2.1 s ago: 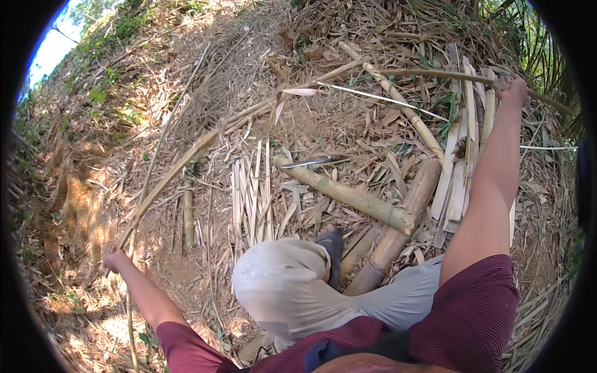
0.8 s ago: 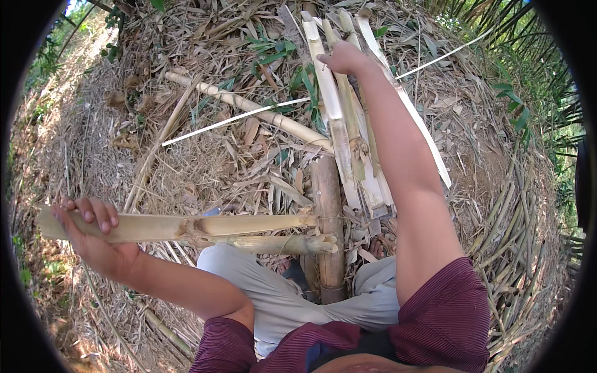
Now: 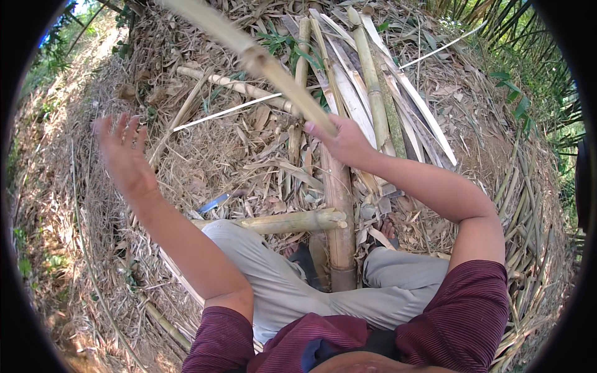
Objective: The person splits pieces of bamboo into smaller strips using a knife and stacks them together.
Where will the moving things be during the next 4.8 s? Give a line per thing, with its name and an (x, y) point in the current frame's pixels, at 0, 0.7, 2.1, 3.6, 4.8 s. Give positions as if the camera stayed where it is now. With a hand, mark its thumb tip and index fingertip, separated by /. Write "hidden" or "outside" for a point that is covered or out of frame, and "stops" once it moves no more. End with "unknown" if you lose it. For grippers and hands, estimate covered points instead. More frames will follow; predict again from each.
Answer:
split bamboo half with a dark node: (257, 59) (334, 71) hidden hidden hidden
left hand: (96, 121)/(113, 115) (234, 96)/(230, 98) (250, 71)/(245, 75) (325, 101)/(317, 103) (339, 105)/(327, 104)
right hand: (307, 127)/(315, 131) (318, 109)/(318, 100) (307, 94)/(330, 82) (452, 306)/(450, 312) (444, 318)/(441, 333)

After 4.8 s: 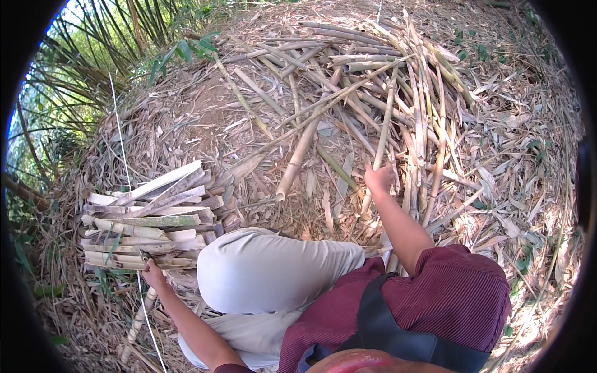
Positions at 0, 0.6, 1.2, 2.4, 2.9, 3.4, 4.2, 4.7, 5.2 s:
slender hollow bamboo pole: (371, 66) (371, 66) (371, 64) (154, 66) (35, 258) hidden hidden outside outside
left hand: (149, 258)/(150, 265) (147, 267)/(149, 273) (153, 277)/(150, 284) (143, 270)/(142, 275) (106, 275)/(102, 275) (120, 368)/(125, 367) unknown
right hand: (369, 166)/(388, 166) (339, 118)/(345, 109) (349, 70)/(349, 66) (159, 68)/(172, 39) unknown

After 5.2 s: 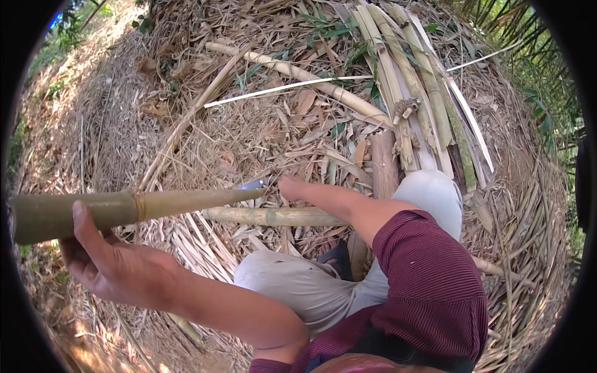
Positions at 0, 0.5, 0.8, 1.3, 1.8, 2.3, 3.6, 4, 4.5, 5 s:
knife with a wooden handle: (261, 184) (251, 182) (250, 188) (338, 171) hidden hidden hidden hidden hidden hidden
slender hollow bamboo pole: (149, 204) (150, 232) (145, 241) (145, 211) (146, 124) (131, 106) (89, 140) (89, 140) (89, 140) (141, 174)
left hand: (78, 208)/(67, 217) (70, 268)/(68, 270) (75, 279)/(74, 269) (93, 217)/(85, 212) (119, 78)/(99, 69) (84, 52)/(69, 46) (85, 199)/(103, 152) outside/(305, 301) outside/(232, 340) (179, 360)/(213, 345)
right hand: (290, 192)/(285, 186) (281, 189)/(279, 177) (272, 200)/(277, 186) (353, 177)/(365, 167) (548, 214)/(525, 77) unknown

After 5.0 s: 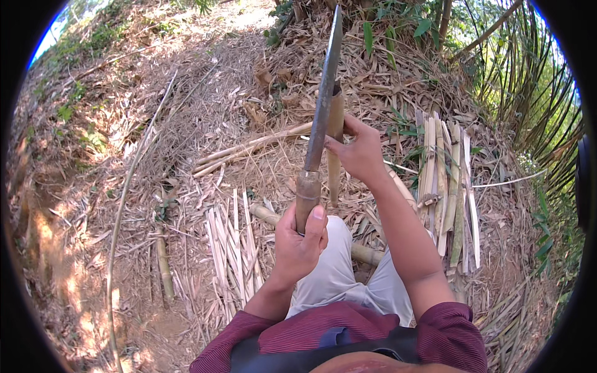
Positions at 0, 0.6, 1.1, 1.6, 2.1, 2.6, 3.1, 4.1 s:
knife with a wooden handle: (315, 145) (288, 137) (275, 131) (276, 88) (260, 90) (254, 112) (254, 102) (273, 89)
thick bamboo club: (322, 241) (322, 241) (322, 241) (322, 241) (336, 233) (323, 235) (336, 213) (404, 221)
slender hollow bamboo pole: (334, 145) (330, 135) (319, 148) (336, 147) (330, 136) (321, 146) (300, 147) (325, 149)
left hand: (317, 203)/(323, 214) (273, 204)/(266, 198) (259, 193)/(250, 196) (266, 135)/(251, 159) (257, 132)/(254, 158) (261, 154)/(254, 172) (252, 141)/(247, 154) (266, 133)/(261, 148)
right hand: (320, 139)/(331, 116) (308, 139)/(323, 117) (290, 152)/(303, 126) (372, 204)/(376, 203) (348, 261)/(352, 246) (346, 251)/(348, 234) (377, 210)/(373, 195) (427, 298)/(441, 286)

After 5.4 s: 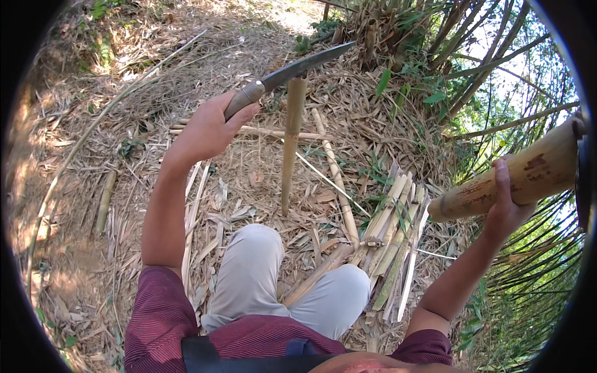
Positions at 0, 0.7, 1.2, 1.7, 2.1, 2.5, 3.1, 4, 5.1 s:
knife with a wooden handle: (276, 78) (274, 74) (288, 90) (297, 101) (268, 104) (268, 102) (268, 118) (270, 123) (279, 125)
thick bamboo club: (532, 173) (438, 129) (394, 144) (487, 137) (366, 215) (445, 165) (373, 177) (393, 149) (352, 179)
left hand: (256, 110)/(246, 113) (259, 106)/(246, 119) (269, 116)/(253, 126) (277, 127)/(262, 134) (250, 136)/(240, 138) (255, 124)/(245, 128) (250, 137)/(242, 136) (250, 141)/(244, 134) (254, 137)/(250, 130)
right hand: (498, 163)/(508, 158) (422, 192)/(432, 179) (411, 202)/(419, 180) (442, 166)/(459, 153) (377, 261)/(389, 244) (423, 227)/(438, 205) (377, 227)/(385, 204) (397, 202)/(409, 183) (374, 210)/(388, 192)

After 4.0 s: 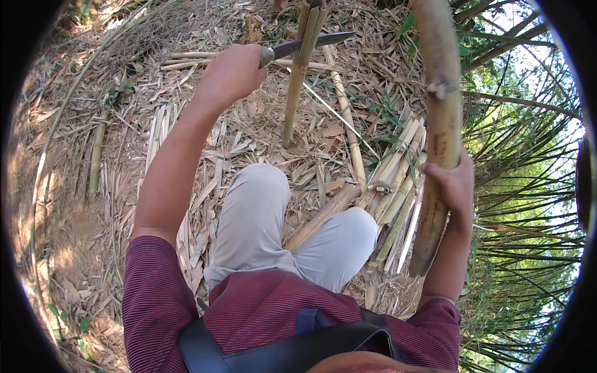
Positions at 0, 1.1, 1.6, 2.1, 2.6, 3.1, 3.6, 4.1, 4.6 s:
knife with a wooden handle: (287, 49) (298, 53) (276, 48) (258, 59) (274, 58) (271, 54) (241, 47) (212, 58) (253, 73)
thick bamboo club: (443, 107) (388, 128) (514, 137) (381, 147) (372, 137) (515, 155) (420, 99) (391, 191) (371, 217)
slender hollow bamboo pole: (298, 73) (303, 84) (290, 73) (278, 79) (286, 80) (287, 81) (262, 69) (249, 82) (278, 86)
left hand: (261, 70)/(253, 62) (266, 66)/(260, 58) (246, 65)/(240, 58) (227, 70)/(223, 64) (246, 66)/(248, 59) (240, 60)/(237, 54) (212, 52)/(212, 47) (191, 67)/(181, 58) (231, 91)/(216, 80)
right hand: (430, 164)/(443, 145) (400, 166)/(416, 148) (492, 113)/(509, 113) (387, 191)/(395, 170) (388, 179)/(395, 158) (494, 134)/(501, 127) (420, 134)/(425, 102) (388, 227)/(402, 213) (343, 273)/(359, 272)

